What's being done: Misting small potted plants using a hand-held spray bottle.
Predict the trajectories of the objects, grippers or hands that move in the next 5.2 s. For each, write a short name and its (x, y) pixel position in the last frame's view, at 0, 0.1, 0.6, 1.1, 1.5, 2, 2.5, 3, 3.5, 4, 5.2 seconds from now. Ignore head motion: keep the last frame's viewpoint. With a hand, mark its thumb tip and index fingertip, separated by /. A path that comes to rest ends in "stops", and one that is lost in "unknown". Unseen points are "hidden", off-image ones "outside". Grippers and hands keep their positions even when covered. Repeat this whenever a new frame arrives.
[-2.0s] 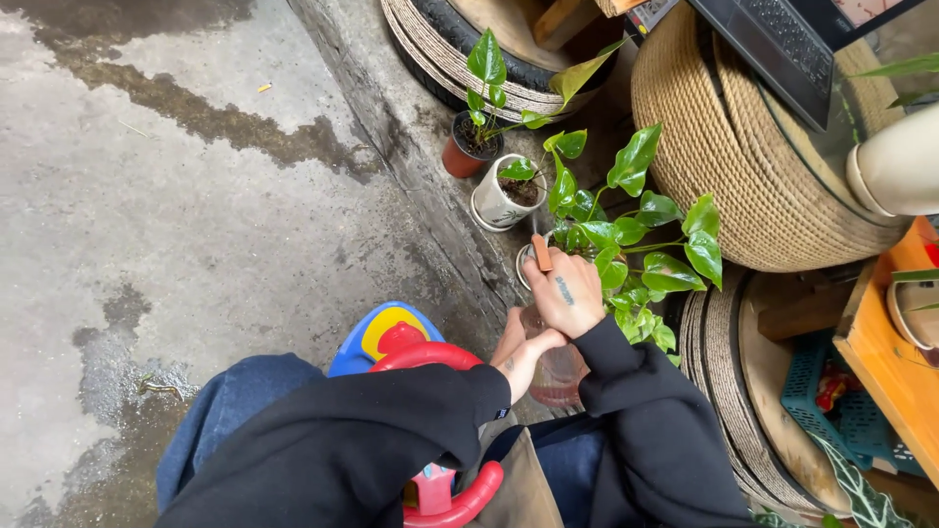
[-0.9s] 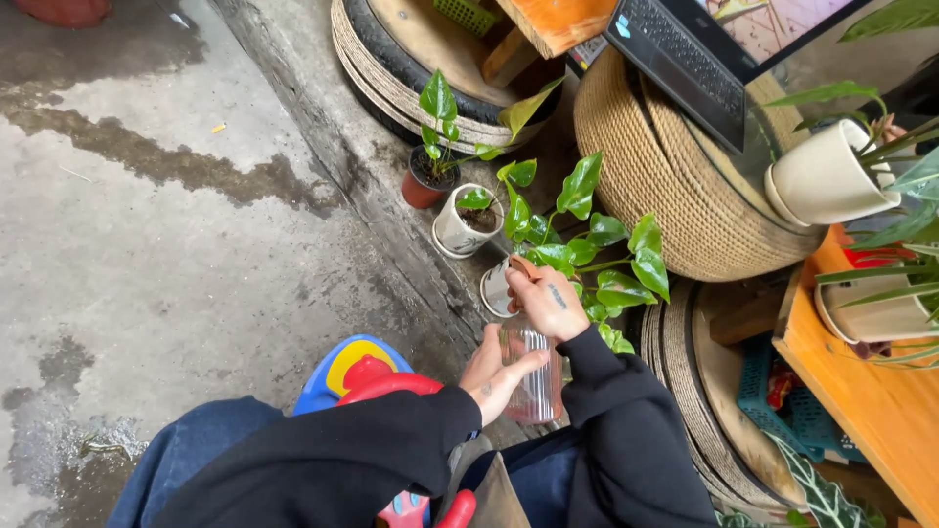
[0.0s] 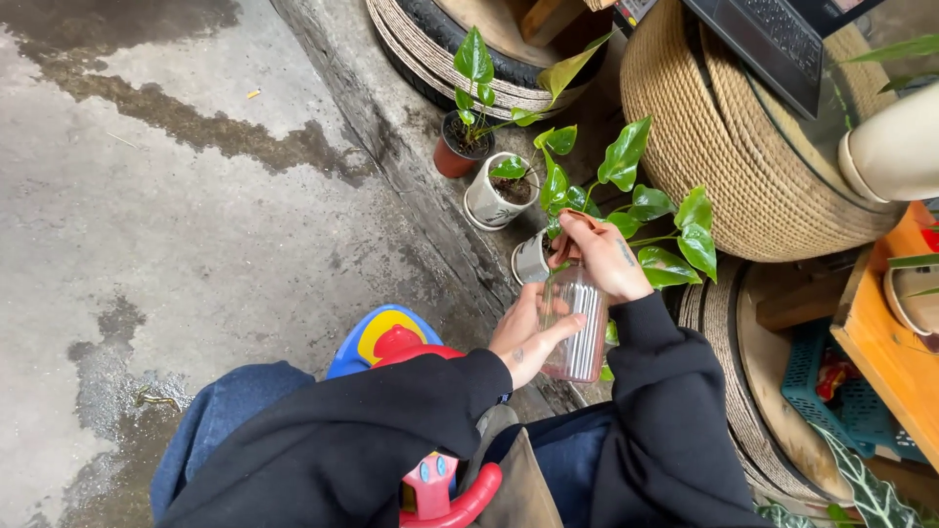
pink ribbed spray bottle: (572, 315) (574, 315) (569, 317) (571, 323) (567, 322) (568, 315) (564, 316) (560, 320) (565, 315) (565, 321) (567, 258)
left hand: (583, 318)/(553, 293) (583, 320)/(551, 294) (581, 319)/(552, 295) (584, 321)/(554, 298) (576, 318)/(548, 297) (580, 315)/(551, 299) (579, 311)/(548, 294) (575, 306)/(552, 296) (587, 303)/(547, 283) (575, 305)/(545, 293) (574, 267)/(539, 229)
right hand: (546, 218)/(541, 257) (546, 217)/(534, 257) (543, 218)/(537, 251) (544, 217)/(541, 258) (539, 222)/(540, 263) (539, 216)/(532, 256) (540, 217)/(532, 255) (548, 222)/(540, 255) (547, 221)/(539, 254) (538, 221)/(540, 258) (552, 154)/(534, 191)

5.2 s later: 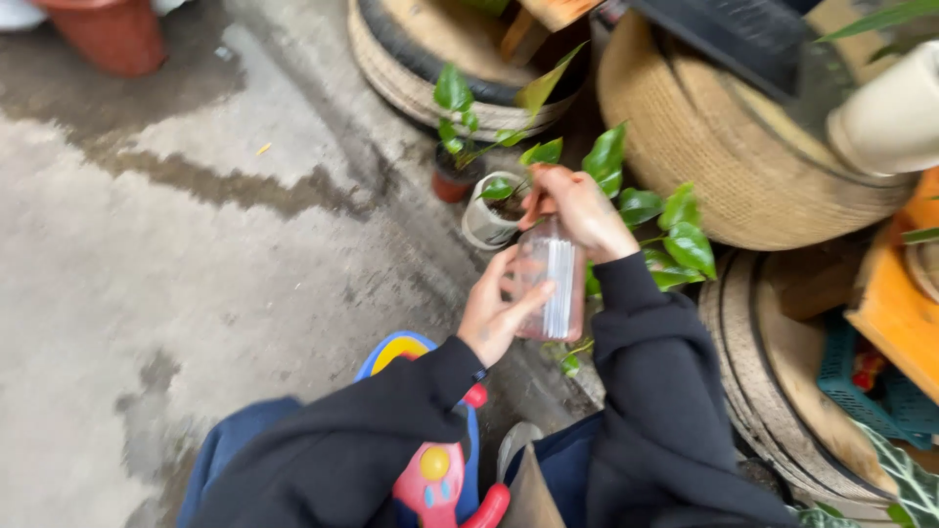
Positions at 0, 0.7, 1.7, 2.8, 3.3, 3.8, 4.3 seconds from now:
pink ribbed spray bottle: (550, 274) (539, 265) (544, 261) stops
left hand: (552, 283)/(522, 248) (559, 273)/(528, 242) (556, 271)/(529, 237) stops
right hand: (523, 176)/(512, 212) (506, 172)/(498, 210) (500, 168)/(500, 199) (501, 157)/(496, 197) (504, 163)/(496, 203) (512, 159)/(499, 199) (506, 164)/(503, 202)

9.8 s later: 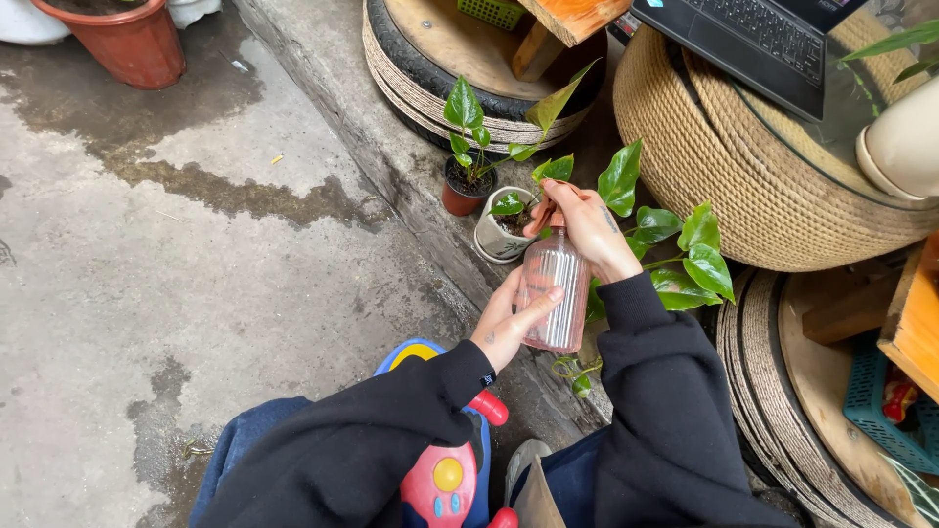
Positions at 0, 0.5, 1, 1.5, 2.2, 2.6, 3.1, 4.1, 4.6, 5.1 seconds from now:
left hand: (568, 288)/(544, 257) (570, 291)/(544, 257) (575, 300)/(551, 256) (580, 302)/(560, 255) (581, 309)/(561, 262) stops

